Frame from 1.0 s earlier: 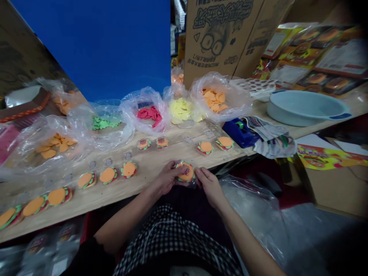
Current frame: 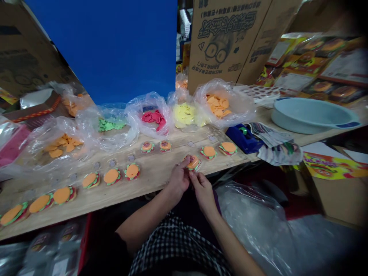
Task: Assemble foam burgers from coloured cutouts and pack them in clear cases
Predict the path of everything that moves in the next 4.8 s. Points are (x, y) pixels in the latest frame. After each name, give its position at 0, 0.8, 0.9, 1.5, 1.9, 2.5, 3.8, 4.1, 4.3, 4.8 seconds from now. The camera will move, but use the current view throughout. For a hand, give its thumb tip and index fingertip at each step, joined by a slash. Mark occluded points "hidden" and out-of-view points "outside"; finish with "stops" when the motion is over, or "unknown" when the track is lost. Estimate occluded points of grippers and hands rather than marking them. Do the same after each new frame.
foam burger in clear case: (193, 163) (201, 164) (200, 164) (197, 179) (201, 239) (201, 244) (207, 214) (211, 204) (210, 198) (209, 180)
left hand: (190, 158)/(190, 158) (201, 163)/(193, 160) (203, 166)/(193, 159) (206, 190)/(203, 173) (208, 256)/(203, 232) (203, 240)/(204, 245) (207, 214)/(203, 199) (211, 199)/(210, 196) (210, 193)/(207, 190) (207, 173)/(209, 173)
right hand: (193, 173)/(192, 179) (204, 176)/(202, 181) (207, 178)/(205, 180) (202, 179)/(202, 179) (203, 233)/(205, 237) (205, 244)/(206, 251) (219, 207)/(219, 216) (222, 201)/(223, 212) (222, 198)/(223, 208) (221, 184)/(219, 194)

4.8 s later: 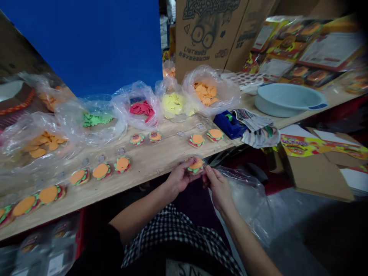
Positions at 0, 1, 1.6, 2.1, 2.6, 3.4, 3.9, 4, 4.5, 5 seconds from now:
foam burger in clear case: (195, 166) (171, 151) (172, 153) (173, 153) (171, 154) (157, 163) (150, 159) (151, 158) (157, 154) (164, 167)
left hand: (194, 160)/(195, 160) (172, 149)/(169, 147) (174, 151)/(171, 149) (174, 150)/(171, 148) (172, 153)/(170, 148) (157, 163)/(156, 156) (148, 152)/(150, 152) (149, 150)/(153, 152) (154, 155)/(156, 144) (161, 172)/(163, 158)
right hand: (205, 168)/(204, 177) (240, 124)/(240, 126) (241, 122)/(243, 125) (240, 131)/(242, 135) (184, 147)/(183, 137) (168, 156)/(172, 161) (159, 155)/(162, 164) (160, 154)/(162, 163) (168, 156)/(168, 162) (172, 163)/(176, 168)

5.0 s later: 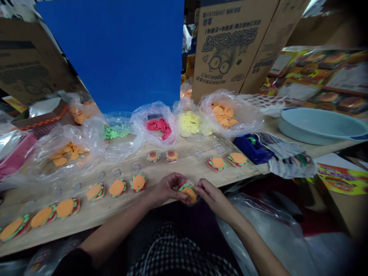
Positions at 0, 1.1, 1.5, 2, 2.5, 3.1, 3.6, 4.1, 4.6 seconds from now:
foam burger in clear case: (188, 193) (198, 262) (201, 236) (185, 192) (187, 187) (196, 184) (168, 174) (171, 172) (171, 172)
left hand: (187, 200)/(186, 182) (199, 250)/(199, 246) (204, 253)/(197, 218) (185, 190)/(180, 175) (187, 191)/(185, 174) (189, 179)/(189, 172) (173, 173)/(168, 168) (189, 150)/(187, 149) (217, 148)/(217, 151)
right hand: (196, 189)/(200, 195) (207, 257)/(215, 267) (212, 232)/(215, 242) (195, 186)/(195, 195) (199, 185)/(199, 194) (206, 185)/(206, 189) (213, 180)/(211, 185) (228, 167)/(228, 165) (224, 168)/(229, 168)

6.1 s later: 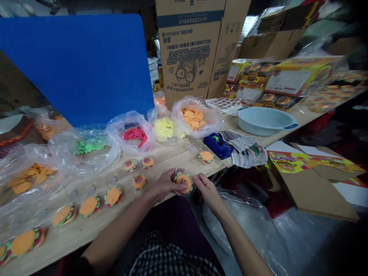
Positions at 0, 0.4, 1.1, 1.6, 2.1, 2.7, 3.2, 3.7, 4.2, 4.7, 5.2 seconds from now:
foam burger in clear case: (183, 183) (185, 189) (186, 194) (183, 170) (186, 170) (184, 166) (187, 167) (185, 174) (193, 216) (187, 255) (189, 260)
left hand: (188, 188)/(186, 173) (188, 200)/(191, 177) (189, 204)/(194, 187) (186, 166)/(185, 167) (190, 168)/(187, 166) (184, 162)/(185, 165) (190, 170)/(185, 167) (191, 177)/(186, 168) (195, 224)/(187, 202) (189, 263)/(188, 249) (195, 248)/(198, 249)
right hand: (194, 177)/(196, 185) (186, 180)/(190, 186) (185, 179)/(190, 187) (194, 176)/(193, 185) (198, 172)/(197, 178) (187, 177)/(187, 182) (199, 173)/(196, 178) (198, 172)/(197, 179) (202, 207)/(205, 213) (195, 247)/(198, 252) (196, 250)/(199, 258)

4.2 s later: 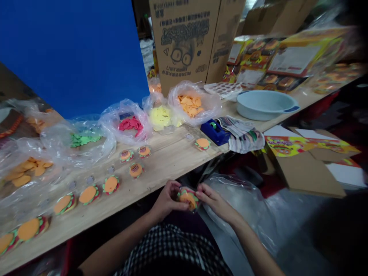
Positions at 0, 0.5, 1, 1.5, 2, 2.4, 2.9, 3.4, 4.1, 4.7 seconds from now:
foam burger in clear case: (187, 199) (182, 233) (184, 237) (182, 237) (186, 238) (186, 240) (188, 245) (191, 247) (188, 242) (190, 243)
left hand: (188, 207)/(182, 188) (183, 240)/(183, 228) (190, 227)/(192, 228) (186, 226)/(188, 227) (183, 223)/(184, 222) (183, 225)/(184, 227) (189, 233)/(190, 236) (194, 238)/(194, 241) (191, 231)/(191, 231) (196, 232)/(196, 236)
right hand: (196, 191)/(198, 197) (189, 227)/(192, 231) (190, 229)/(193, 236) (190, 230)/(192, 233) (194, 229)/(199, 237) (191, 231)/(198, 239) (193, 238)/(196, 245) (194, 241)/(195, 246) (195, 233)/(199, 237) (195, 235)/(200, 241)

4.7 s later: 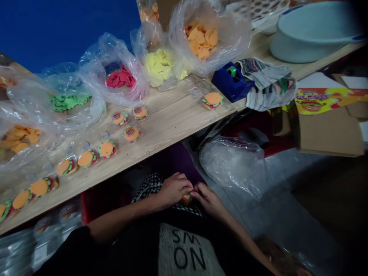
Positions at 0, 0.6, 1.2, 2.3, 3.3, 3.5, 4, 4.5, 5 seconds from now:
foam burger in clear case: (186, 198) (190, 204) (187, 205) (191, 198) (194, 187) (195, 192) (196, 194) (198, 193) (194, 184)
left hand: (194, 190)/(193, 192) (192, 197)/(191, 199) (191, 197)/(190, 199) (193, 194)/(191, 182) (194, 183)/(198, 174) (196, 185)/(203, 180) (196, 185)/(203, 183) (196, 184)/(203, 182) (201, 196)/(195, 172)
right hand: (192, 192)/(196, 196) (192, 200)/(197, 206) (193, 202)/(196, 205) (199, 191)/(201, 197) (198, 180)/(198, 174) (197, 184)/(195, 178) (200, 185)/(199, 185) (199, 184)/(200, 184) (195, 188)/(195, 174)

